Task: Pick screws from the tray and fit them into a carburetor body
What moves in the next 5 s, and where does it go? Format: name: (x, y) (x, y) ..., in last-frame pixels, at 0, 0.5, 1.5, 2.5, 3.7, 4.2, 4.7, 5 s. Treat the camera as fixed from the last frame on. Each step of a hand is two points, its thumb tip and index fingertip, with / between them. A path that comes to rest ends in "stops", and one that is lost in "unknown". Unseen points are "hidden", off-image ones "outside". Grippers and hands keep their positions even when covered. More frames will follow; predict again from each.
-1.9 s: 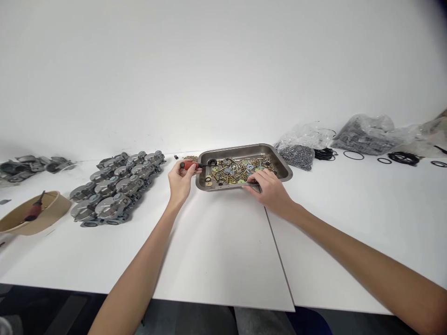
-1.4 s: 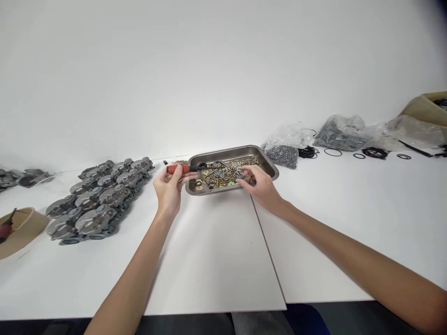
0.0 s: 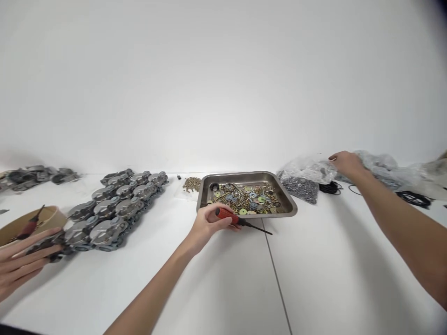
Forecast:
red-handled screwdriver: (239, 221) (170, 200) (175, 237) stops
grey metal carburetor body: hidden hidden (97, 232) (242, 263) (245, 272) stops
left hand: (233, 216)/(232, 212) (169, 196)/(166, 192) (127, 225)/(123, 211) (244, 252)/(233, 229) (196, 203)/(201, 202) (192, 201)/(198, 201) (208, 205)/(209, 198) (215, 211)/(211, 201)
right hand: (324, 155)/(329, 158) (334, 178)/(327, 175) (300, 208)/(292, 204) (268, 268)/(258, 243) (255, 246)/(246, 229) (225, 196)/(223, 197) (219, 199)/(218, 201) (212, 207)/(210, 206)

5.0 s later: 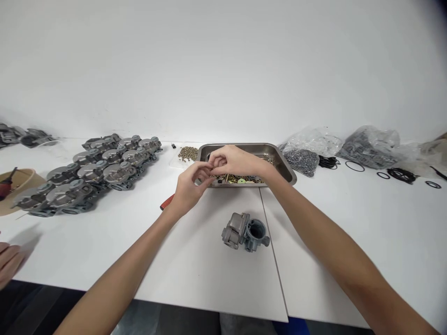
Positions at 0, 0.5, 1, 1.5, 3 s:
grey metal carburetor body: (245, 232) (245, 232) (236, 238) (230, 239) (229, 238)
brass throttle shaft: (210, 170) (207, 176) (205, 233) (203, 242) (225, 247)
left hand: (215, 178)/(212, 168) (215, 174)/(210, 169) (199, 229)/(188, 230) (197, 239)/(187, 241) (213, 242)/(214, 253)
right hand: (213, 174)/(210, 173) (257, 233)/(233, 205) (240, 263)/(238, 226) (231, 263)/(232, 222) (231, 261)/(226, 221)

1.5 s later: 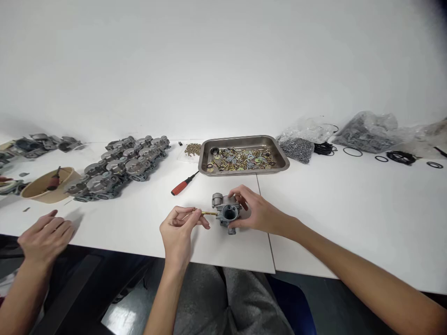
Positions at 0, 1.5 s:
brass throttle shaft: (205, 213) (224, 217)
left hand: (201, 209)/(193, 213) (213, 213)/(215, 222)

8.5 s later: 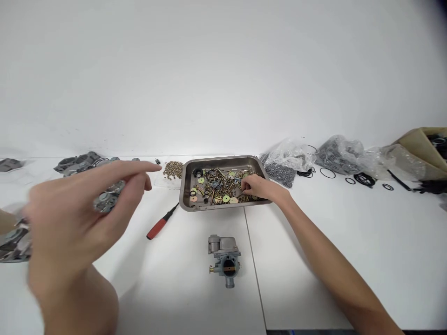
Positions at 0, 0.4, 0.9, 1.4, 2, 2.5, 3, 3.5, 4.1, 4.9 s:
red-handled screwdriver: (163, 221) (163, 221) (125, 192) (175, 200) (179, 202) (181, 204) (184, 204) (185, 205) stops
left hand: (140, 176)/(155, 167) (165, 226)/(161, 215) (108, 188)/(118, 186) (165, 197)/(169, 195) (166, 197)/(169, 196) (173, 199)/(176, 197) (175, 199)/(178, 199) (175, 199)/(178, 198) (177, 200)/(178, 199) (179, 202)/(178, 200)
right hand: (246, 192)/(245, 194) (246, 190)/(246, 191) (234, 210)/(234, 208) (221, 221)/(226, 213) (220, 216)/(226, 205) stops

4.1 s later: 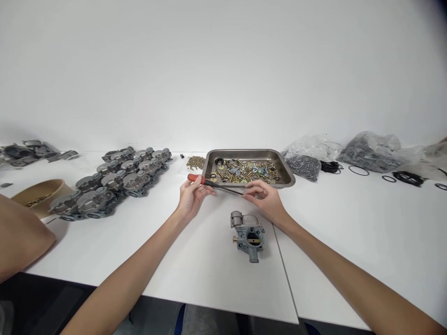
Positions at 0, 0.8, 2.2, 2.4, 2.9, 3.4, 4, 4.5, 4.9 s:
right hand: (243, 194)/(247, 188) (242, 196)/(245, 190) (245, 198)/(243, 192) (244, 198)/(242, 193) (241, 201)/(239, 192) (238, 203)/(238, 197) (240, 204)/(240, 204) (241, 207)/(241, 206) (243, 205)/(243, 206)

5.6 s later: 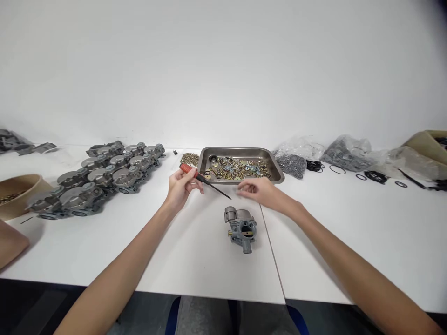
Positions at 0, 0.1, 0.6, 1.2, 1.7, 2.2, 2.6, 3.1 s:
red-handled screwdriver: (202, 179) (194, 173) (178, 166) (178, 166) (174, 163) (177, 166) (176, 164) (212, 152)
round brass throttle plate: hidden hidden hidden (210, 170) (237, 184) (246, 225) (248, 230) (246, 229)
left hand: (197, 169)/(196, 171) (189, 165)/(188, 167) (169, 160)/(172, 164) (169, 161)/(171, 163) (163, 159)/(167, 159) (167, 161)/(173, 162) (165, 159)/(171, 160) (199, 128)/(218, 133)
right hand: (238, 192)/(238, 191) (237, 176)/(237, 178) (206, 169)/(207, 166) (206, 171)/(209, 170) (236, 183)/(235, 183) (243, 229)/(239, 223) (258, 253)/(231, 211) (241, 243)/(229, 234)

